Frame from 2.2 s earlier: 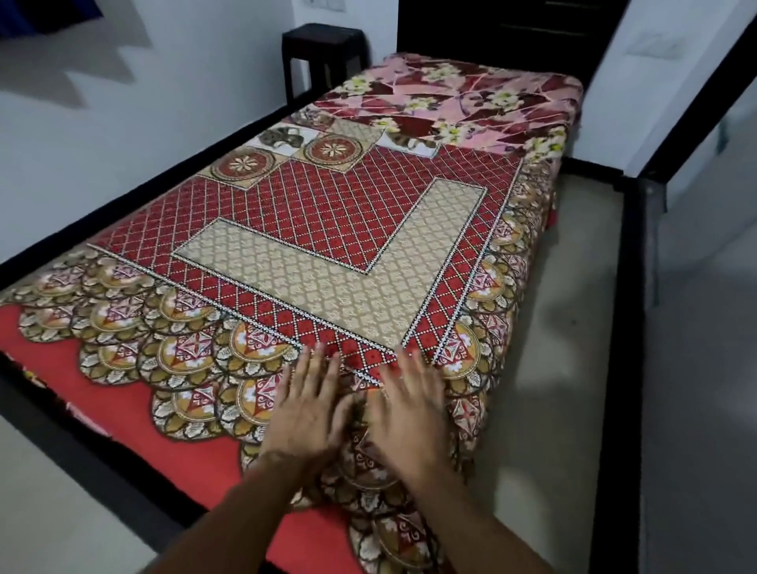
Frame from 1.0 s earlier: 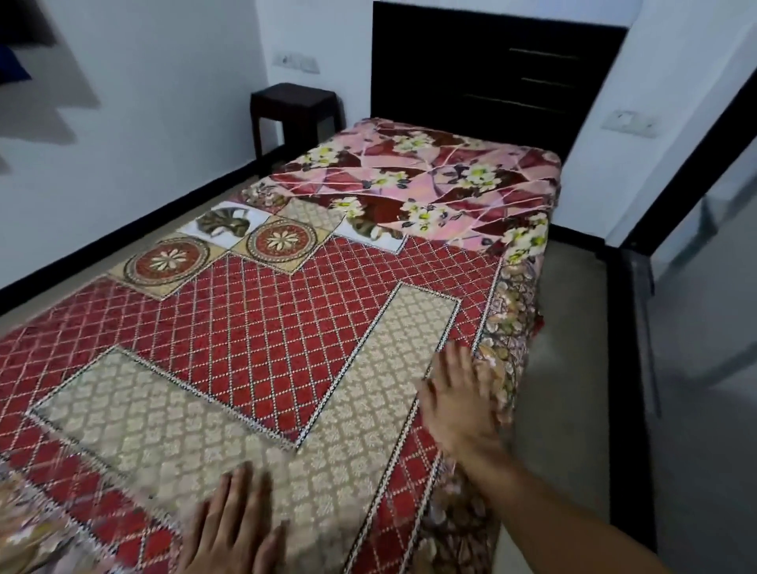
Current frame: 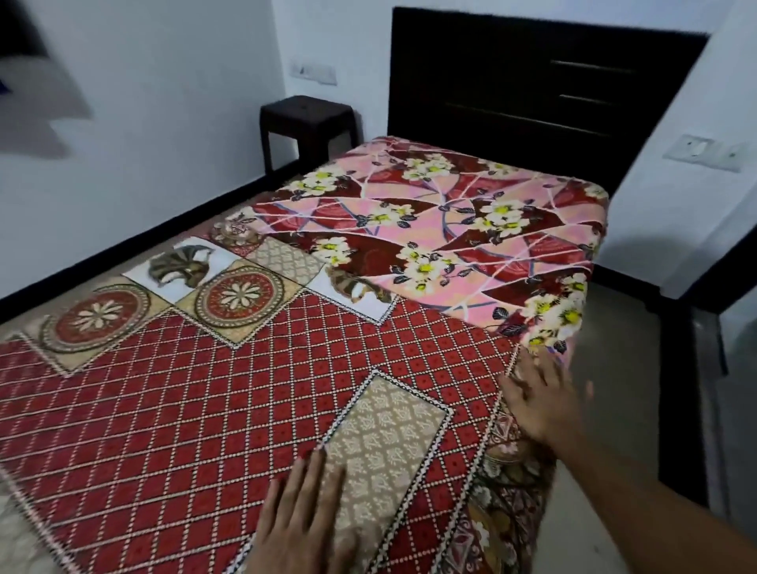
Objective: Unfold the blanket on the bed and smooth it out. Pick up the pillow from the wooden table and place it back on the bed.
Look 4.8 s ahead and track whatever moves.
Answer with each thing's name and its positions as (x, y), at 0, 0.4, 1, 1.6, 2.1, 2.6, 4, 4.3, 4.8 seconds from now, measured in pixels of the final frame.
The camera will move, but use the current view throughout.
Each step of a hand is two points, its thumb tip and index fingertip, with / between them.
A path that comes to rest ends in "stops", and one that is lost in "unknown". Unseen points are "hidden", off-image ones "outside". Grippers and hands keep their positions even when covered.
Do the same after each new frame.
left hand: (349, 536)/(331, 474) (168, 525)/(150, 441) unknown
right hand: (504, 376)/(527, 351) (351, 405)/(395, 342) unknown

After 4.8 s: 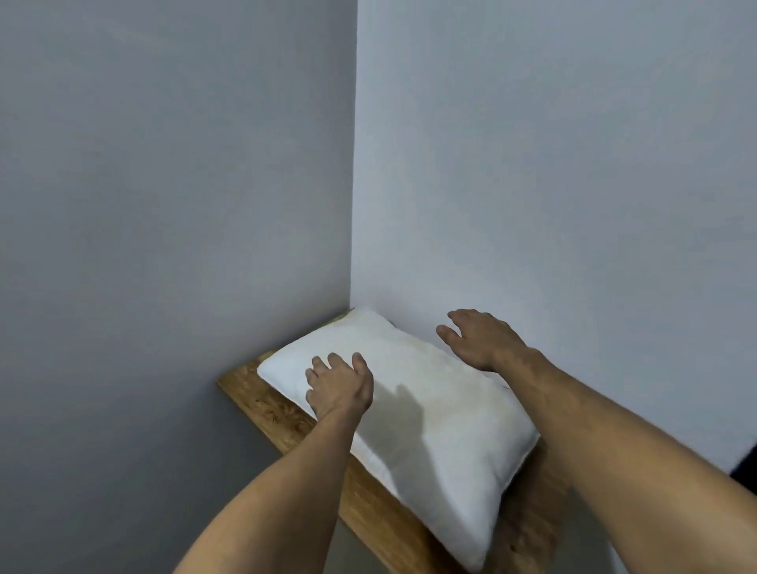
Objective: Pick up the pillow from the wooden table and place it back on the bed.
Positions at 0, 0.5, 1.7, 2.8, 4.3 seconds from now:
white pillow: (402, 414) (413, 404) (406, 400) outside hidden
left hand: (353, 354)/(332, 358) (343, 375)/(309, 387) (318, 363)/(295, 374) unknown
right hand: (442, 325)/(452, 315) (427, 329)/(430, 325) (407, 324)/(410, 301) outside/(129, 495) unknown

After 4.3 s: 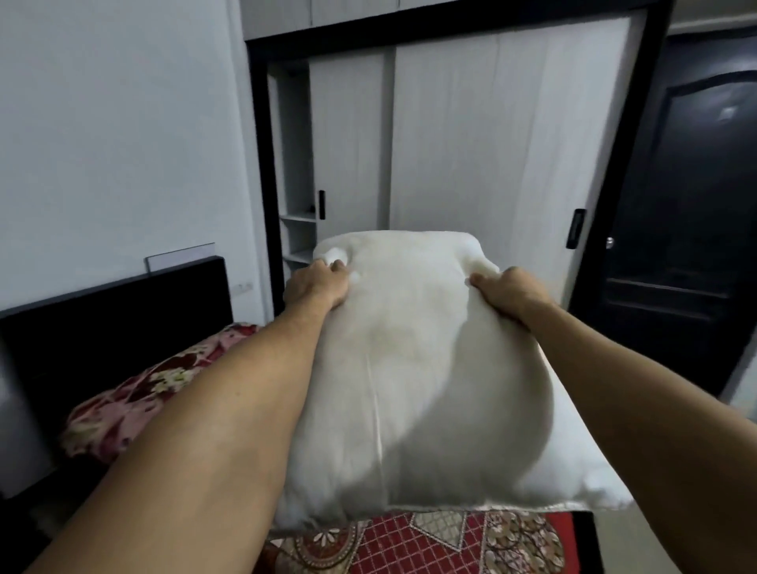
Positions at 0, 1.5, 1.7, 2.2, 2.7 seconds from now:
white pillow: (416, 373) (122, 322) (97, 311) (103, 291) (109, 277)
left hand: (334, 259)/(322, 266) (26, 256)/(12, 265) (8, 248)/outside (46, 231)/(38, 235) (82, 218)/(73, 215)
right hand: (471, 274)/(495, 286) (155, 248)/(176, 257) (133, 244)/(155, 255) (140, 244)/(160, 254) (152, 251)/(166, 264)

